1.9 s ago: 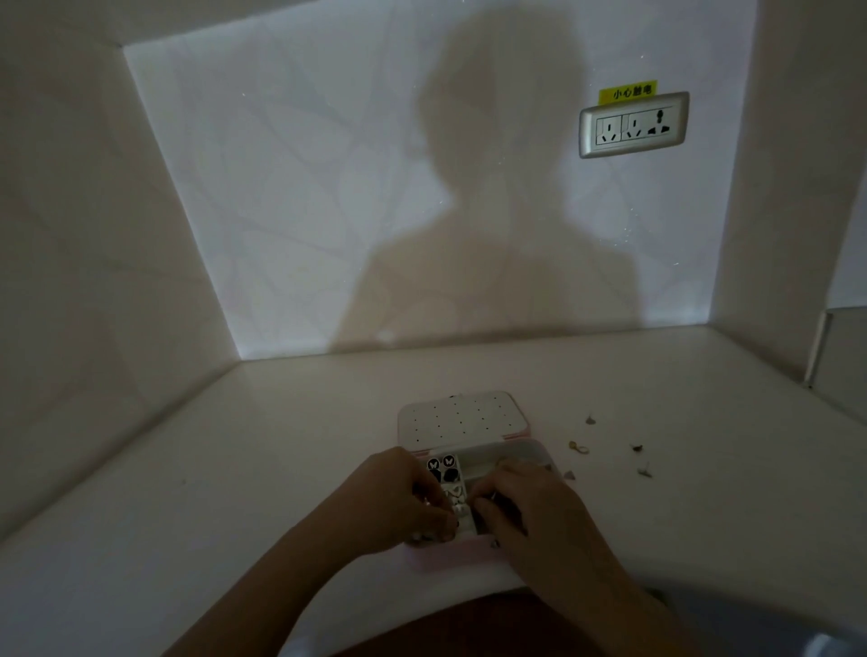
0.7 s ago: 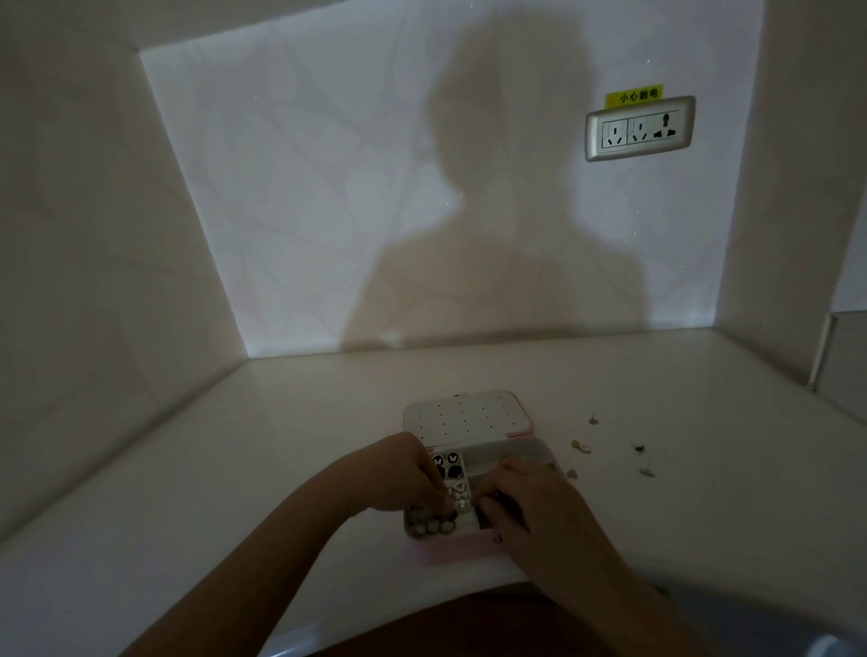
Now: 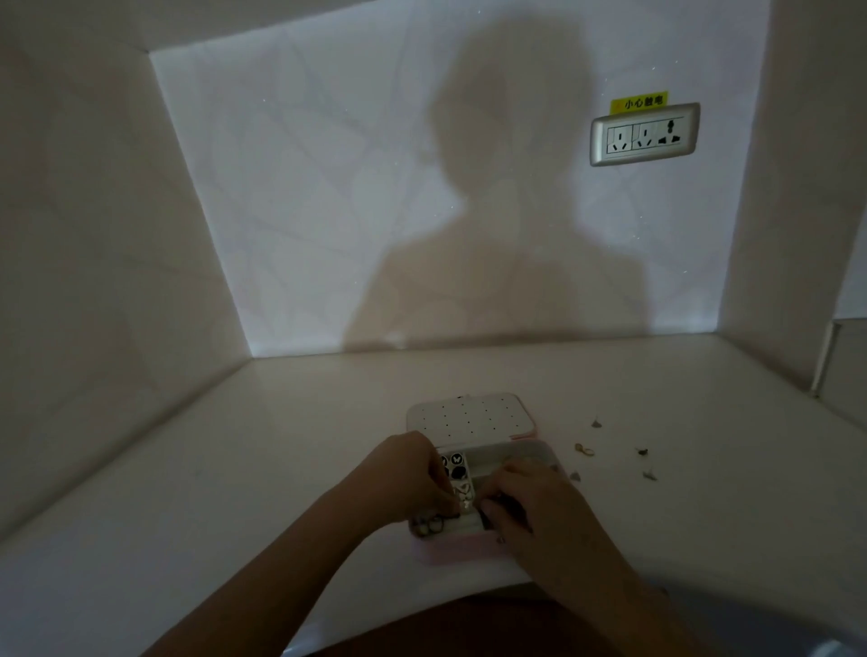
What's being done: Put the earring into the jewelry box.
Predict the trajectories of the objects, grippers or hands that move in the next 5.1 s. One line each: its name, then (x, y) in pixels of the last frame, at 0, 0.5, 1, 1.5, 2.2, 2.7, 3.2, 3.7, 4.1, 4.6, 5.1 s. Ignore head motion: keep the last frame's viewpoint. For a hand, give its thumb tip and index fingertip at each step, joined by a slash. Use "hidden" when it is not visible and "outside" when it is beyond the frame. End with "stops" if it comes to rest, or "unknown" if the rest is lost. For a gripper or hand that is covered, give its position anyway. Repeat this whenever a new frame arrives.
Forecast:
silver stud earring: (576, 475) (576, 475) (576, 475) (576, 475) (576, 475) (573, 465) (523, 424) (467, 426) (447, 445) (445, 475) (472, 494)
left hand: (457, 501)/(449, 490) (439, 514)/(443, 513) (443, 519)/(456, 516) (430, 479)/(450, 466) (507, 449)/(525, 448) (496, 423)/(517, 426) (518, 423)/(521, 413) (469, 434)/(472, 413) (442, 452)/(448, 439) (436, 482)/(451, 471) (466, 497)/(478, 488)
right hand: (481, 502)/(472, 508) (472, 522)/(450, 527) (472, 518)/(453, 525) (519, 468)/(496, 476) (581, 476)/(569, 457) (566, 462)/(565, 460) (526, 418)/(521, 426) (469, 425)/(472, 430) (467, 507)/(456, 513) (490, 481)/(466, 509) (565, 438)/(546, 457)

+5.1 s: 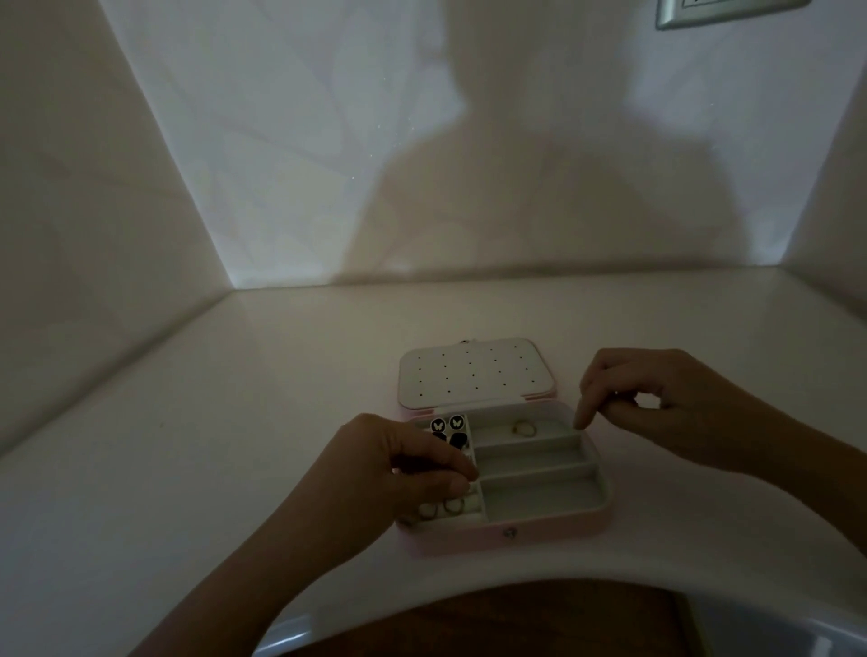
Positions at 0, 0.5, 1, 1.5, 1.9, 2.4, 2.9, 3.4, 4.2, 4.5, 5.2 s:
silver stud earring: (474, 481) (483, 509) (479, 514) stops
silver stud earring: (630, 379) (630, 379) (630, 379) (630, 379) (630, 379) (630, 379) (633, 379) (632, 344) (510, 391) (469, 433) (475, 465)
left hand: (467, 484)/(482, 476) (485, 508)/(498, 505) (480, 512)/(487, 510) (492, 457)/(477, 459) (591, 394)/(598, 376) (626, 385)/(631, 369) (636, 374)/(636, 368) (633, 338)/(621, 346) (504, 390)/(512, 384) (465, 438)/(477, 424) (470, 475)/(478, 468)
right hand: (599, 406)/(574, 432) (568, 446)/(547, 467) (570, 447)/(549, 470) (568, 443)/(551, 466) (705, 404)/(682, 386) (709, 461)/(696, 430) (689, 446)/(690, 437) (633, 361)/(647, 353) (503, 401)/(497, 400) (463, 441)/(461, 432) (468, 500)/(480, 493)

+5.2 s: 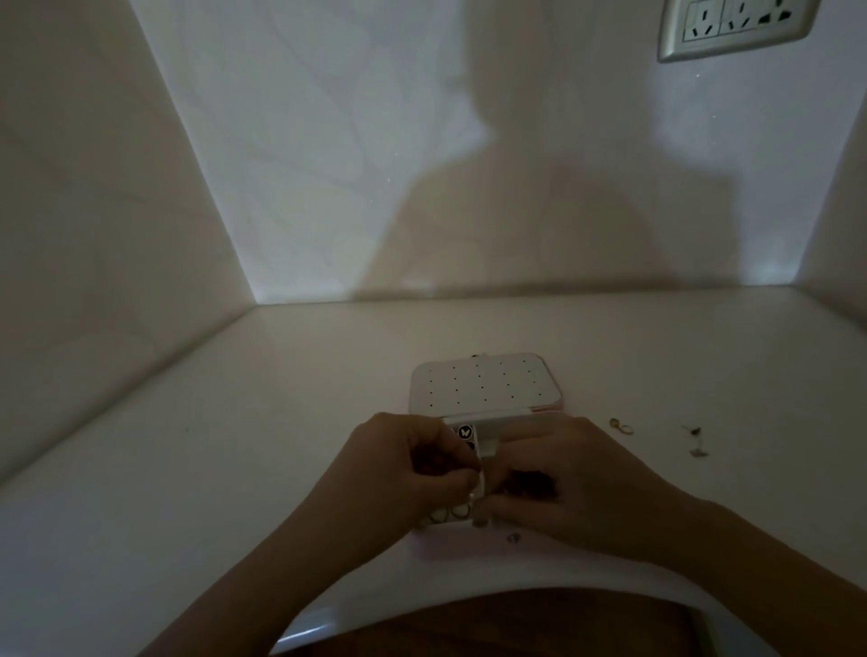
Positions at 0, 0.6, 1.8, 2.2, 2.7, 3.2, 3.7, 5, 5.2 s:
silver stud earring: (481, 470) (472, 516) hidden hidden hidden hidden hidden hidden hidden
gold drop earring: (620, 427) (620, 427) (620, 427) (612, 425) (558, 378) (542, 394) (508, 451) (450, 511) (450, 512)
left hand: (476, 480)/(483, 473) (477, 512)/(480, 517) (516, 427)/(522, 425) (495, 406)/(499, 413) (534, 397)/(536, 378) (550, 400)/(545, 392) (502, 457)/(508, 453) (462, 502)/(451, 504) (458, 503)/(451, 500)
right hand: (473, 502)/(485, 498) (485, 464)/(499, 471) (616, 431)/(611, 416) (609, 423)/(609, 421) (568, 384)/(558, 369) (542, 408)/(546, 390) (523, 450)/(524, 445) (546, 427)/(537, 426) (549, 425)/(536, 425)

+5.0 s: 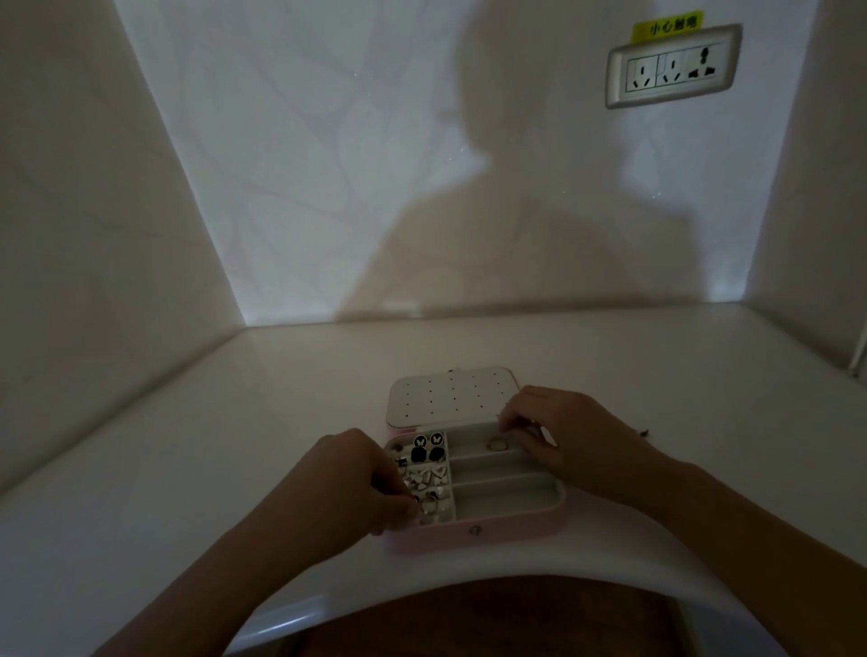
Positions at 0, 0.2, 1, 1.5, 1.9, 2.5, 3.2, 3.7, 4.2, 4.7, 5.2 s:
dark heart stud earring: (643, 433) (643, 433) (637, 438) (632, 440) (576, 434) (580, 416) (528, 370) (486, 402) (404, 494) (403, 519) (404, 520)
left hand: (428, 498)/(419, 502) (425, 500)/(419, 498) (429, 467)/(422, 472) (473, 441)/(484, 435) (470, 442)/(483, 440) (465, 414)/(481, 423) (530, 378)/(527, 376) (483, 398)/(484, 400) (408, 498)/(402, 495) (413, 510)/(405, 500) (415, 506)/(412, 493)
right hand: (508, 431)/(500, 431) (511, 429)/(499, 430) (523, 410)/(509, 414) (630, 445)/(635, 431) (582, 435)/(571, 435) (586, 415)/(572, 412) (532, 376)/(525, 379) (498, 401)/(491, 392) (515, 415)/(493, 416) (517, 418)/(494, 413) (522, 416)/(495, 416)

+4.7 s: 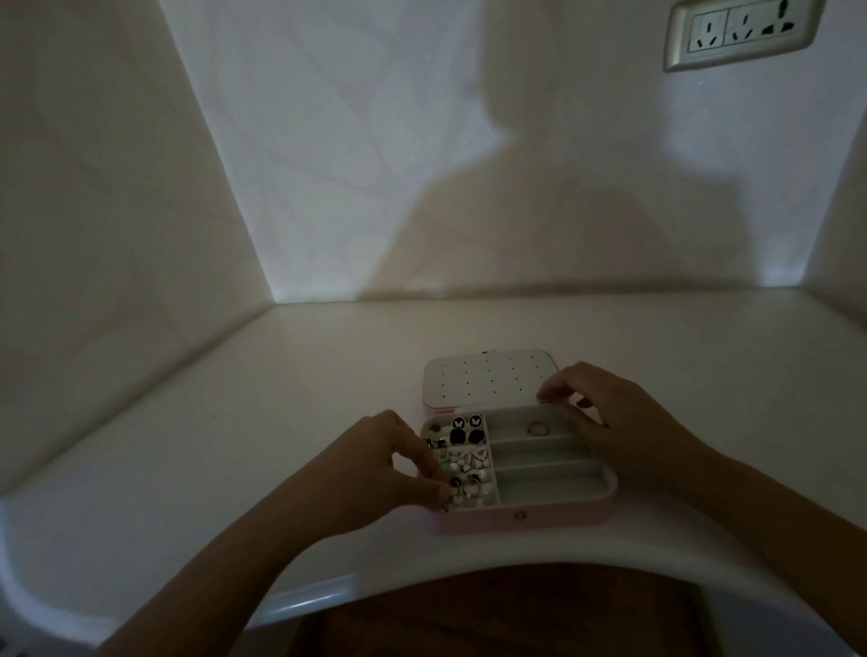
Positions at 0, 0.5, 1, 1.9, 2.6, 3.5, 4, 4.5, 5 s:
small metallic stud earring: hidden hidden hidden (652, 435) (575, 385) (489, 428) (453, 487) (454, 487) (460, 493)
left hand: (456, 492)/(449, 482) (458, 488)/(454, 475) (458, 496)/(451, 473) (482, 429)/(487, 427) (557, 394)/(564, 376) (485, 437)/(486, 439) (454, 493)/(456, 493) (457, 486)/(457, 492) (461, 493)/(446, 474)
right hand: (559, 403)/(536, 397) (565, 402)/(537, 400) (566, 404)/(538, 404) (650, 446)/(649, 427) (573, 380)/(566, 382) (525, 437)/(531, 432) (523, 434)/(525, 424) stops

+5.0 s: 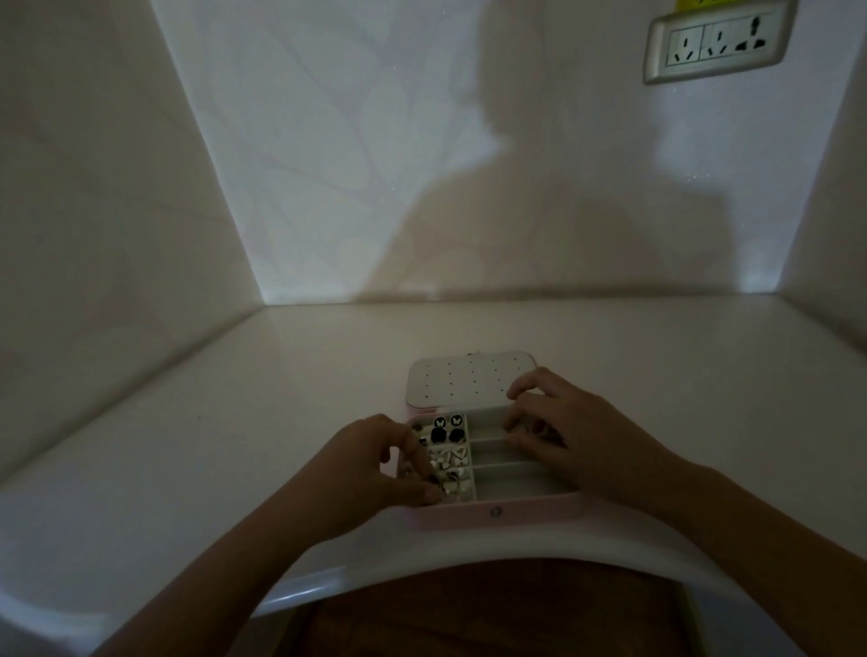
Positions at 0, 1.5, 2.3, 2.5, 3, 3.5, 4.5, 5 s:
pink jewelry box: (488, 452) (492, 438) (489, 457) (494, 461) (490, 459) (494, 458) (452, 376) (466, 323)
left hand: (439, 490)/(424, 471) (424, 382)/(419, 372) (451, 435)/(466, 369) (466, 485)/(476, 386) (508, 497)/(504, 380) (510, 512)/(511, 381) (459, 411)/(466, 343) (474, 346)/(477, 298)
right hand: (505, 435)/(503, 427) (540, 375)/(575, 314) (518, 422)/(509, 381) (517, 478)/(503, 403) (518, 533)/(508, 430) (525, 524)/(508, 426) (524, 415)/(534, 352) (549, 351)/(570, 329)

